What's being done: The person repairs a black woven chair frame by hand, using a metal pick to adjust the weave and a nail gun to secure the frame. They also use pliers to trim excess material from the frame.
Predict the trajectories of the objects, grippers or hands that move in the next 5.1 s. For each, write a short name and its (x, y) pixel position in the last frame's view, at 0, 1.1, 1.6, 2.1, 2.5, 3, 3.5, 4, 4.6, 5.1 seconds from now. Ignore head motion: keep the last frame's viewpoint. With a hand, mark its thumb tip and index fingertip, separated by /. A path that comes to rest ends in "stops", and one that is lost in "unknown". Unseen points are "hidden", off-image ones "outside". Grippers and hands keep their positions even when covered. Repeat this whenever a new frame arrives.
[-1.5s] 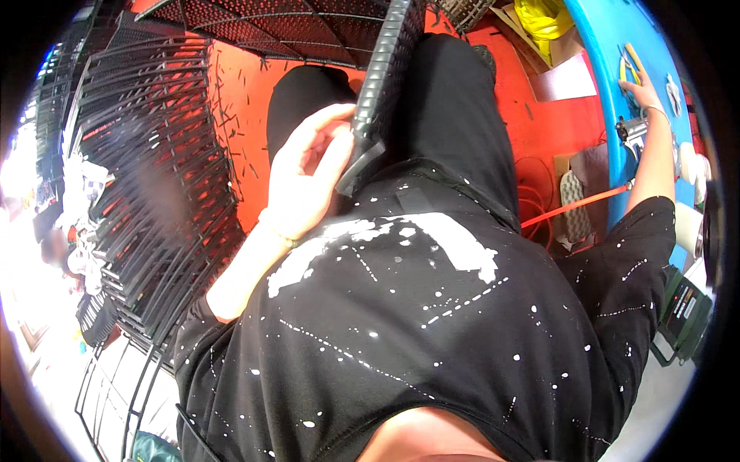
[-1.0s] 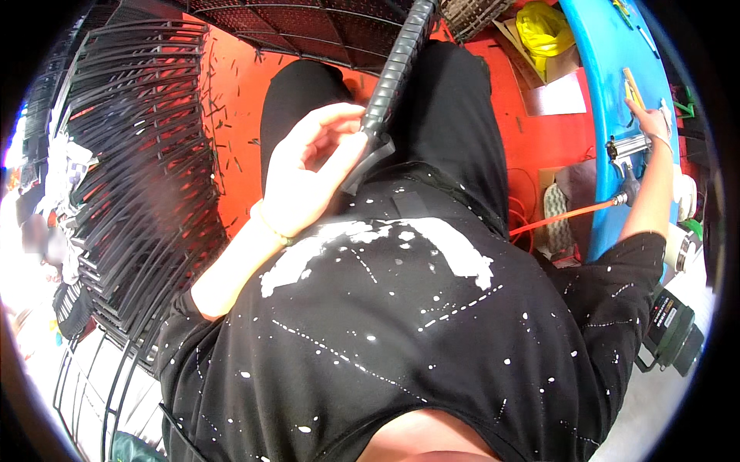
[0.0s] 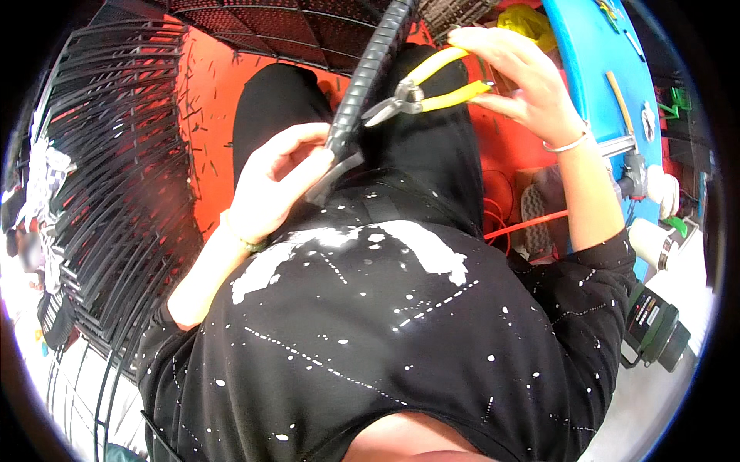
yellow-handled pliers: (425, 90) (405, 76) (473, 31) (548, 72) (395, 103) (378, 99) (381, 106) (370, 105) (438, 112) (369, 125)
black woven chair frame: (347, 46) (355, 52) (356, 48) (363, 53) (354, 58) (347, 55) (345, 60) (342, 53) (362, 59) (342, 58)
left hand: (325, 157)/(338, 132) (323, 157)/(335, 131) (322, 154)/(333, 130) (320, 148)/(328, 116) (307, 145)/(317, 113) (297, 143)/(307, 114) (297, 145)/(308, 119) (292, 132)/(303, 110) (312, 143)/(323, 106) (297, 139)/(308, 127)
right hand: (478, 97)/(459, 40) (465, 61)/(435, 21) (498, 47)/(513, 1) (544, 103)/(574, 65) (435, 128)/(438, 66) (418, 116)/(420, 65) (427, 124)/(431, 77) (418, 127)/(425, 98) (447, 181)/(463, 119) (411, 156)/(420, 99)

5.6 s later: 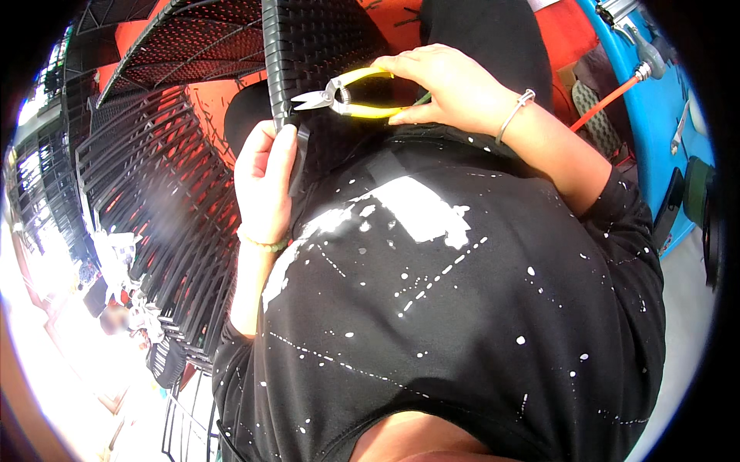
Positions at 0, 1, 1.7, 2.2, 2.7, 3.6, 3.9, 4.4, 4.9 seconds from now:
yellow-handled pliers: (353, 95) (345, 88) (340, 77) (336, 70) (345, 76) (347, 88) (342, 90) (335, 82) (332, 79)
black woven chair frame: (273, 55) (271, 58) (271, 56) (268, 56) (267, 53) (265, 51) (264, 47) (260, 56) (258, 63)
left hand: (284, 138)/(294, 123) (284, 130)/(290, 132) (284, 130)/(290, 135) (280, 140)/(285, 121) (284, 127)/(271, 117) (286, 150)/(280, 122) (280, 144)/(265, 114) (284, 149)/(269, 131) (288, 162)/(280, 143)
right hand: (397, 112)/(380, 64) (385, 88)/(365, 46) (389, 73)/(366, 34) (392, 64)/(363, 24) (403, 78)/(373, 31) (404, 94)/(373, 42) (401, 97)/(372, 45) (394, 82)/(369, 39) (390, 65)/(363, 31)

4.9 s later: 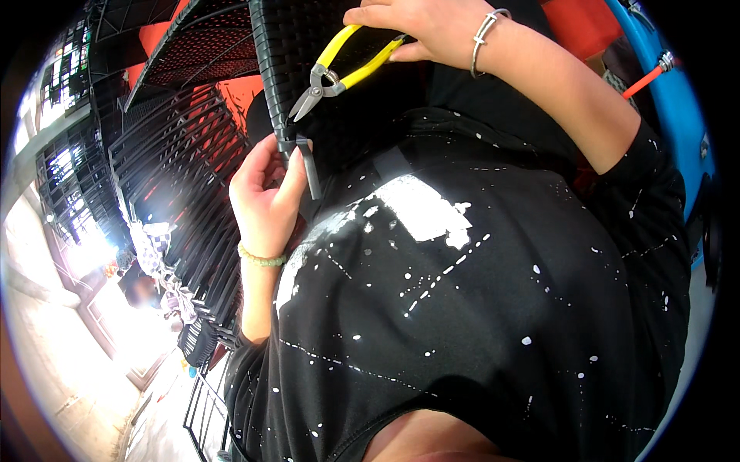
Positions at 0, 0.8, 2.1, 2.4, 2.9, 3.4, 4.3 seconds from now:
yellow-handled pliers: (338, 69) (329, 60) (343, 68) (359, 87) (367, 68) (360, 84) (356, 69)
black woven chair frame: (264, 60) (265, 62) (262, 40) (261, 29) (261, 38) (269, 44) (272, 42)
left hand: (299, 153)/(292, 135) (301, 155)/(295, 135) (299, 151)/(292, 133) (311, 149)/(303, 131) (307, 135)/(302, 120) (310, 140)/(303, 124) (302, 141)/(300, 123)
right hand: (396, 52)/(362, 19) (381, 27)/(342, 4) (413, 49)/(364, 16) (421, 86)/(387, 49) (410, 100)/(386, 35) (414, 87)/(378, 42) (417, 61)/(371, 23)

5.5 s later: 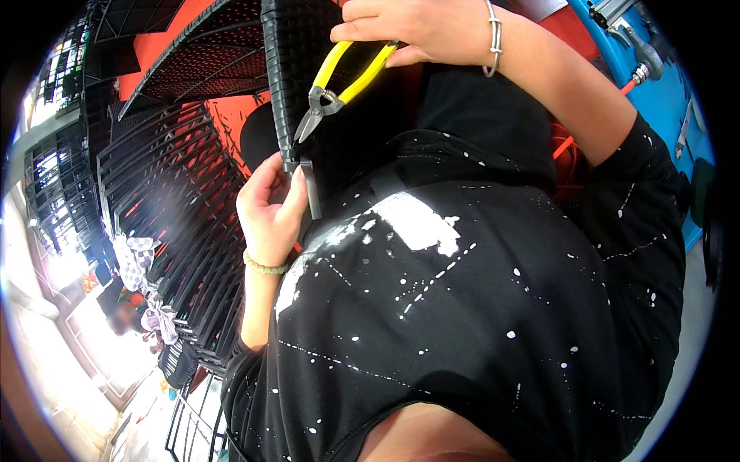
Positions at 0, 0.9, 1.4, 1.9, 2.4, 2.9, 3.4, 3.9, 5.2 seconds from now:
yellow-handled pliers: (338, 85) (340, 98) (349, 71) (358, 101) (357, 103) outside hidden hidden hidden
black woven chair frame: (275, 69) (274, 74) (278, 69) (278, 73) (278, 75) (283, 41) (276, 68) (292, 84) (290, 99)
left hand: (296, 173)/(295, 155) (297, 173)/(294, 154) (309, 163)/(301, 147) (316, 162)/(307, 145) (318, 161)/(311, 146) (325, 156)/(325, 150) (331, 165)/(334, 140) (331, 171)/(330, 144) (328, 166)/(330, 155)
right hand: (389, 60)/(351, 39) (392, 83)/(358, 57) (407, 82)/(378, 36) (412, 100)/(373, 62) (410, 97)/(378, 68) outside unknown

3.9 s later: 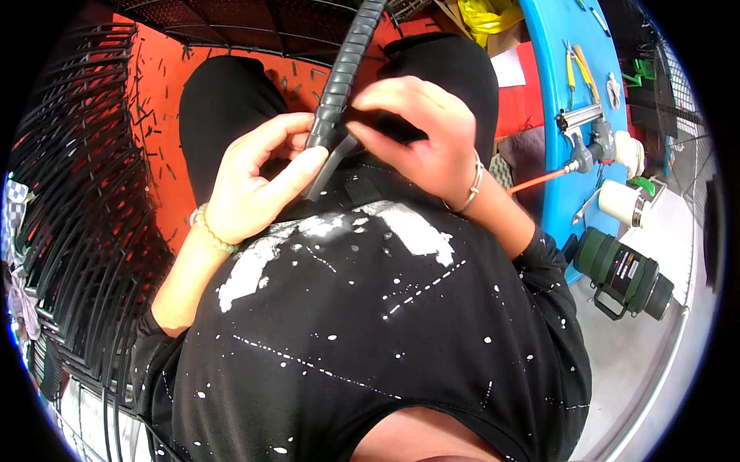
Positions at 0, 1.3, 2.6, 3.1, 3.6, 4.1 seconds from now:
black woven chair frame: (330, 40) (319, 54) (326, 47) (323, 42) (322, 41) (327, 37)
left hand: (318, 157)/(322, 125) (312, 150)/(313, 137) (313, 115)/(321, 95) (314, 118)/(316, 99) (316, 103)/(324, 79) (295, 168)/(302, 109)
right hand: (364, 124)/(368, 102) (348, 121)/(354, 101) (365, 113)/(346, 76) (368, 116)/(350, 77) (360, 119)/(343, 86) (365, 138)/(360, 97)

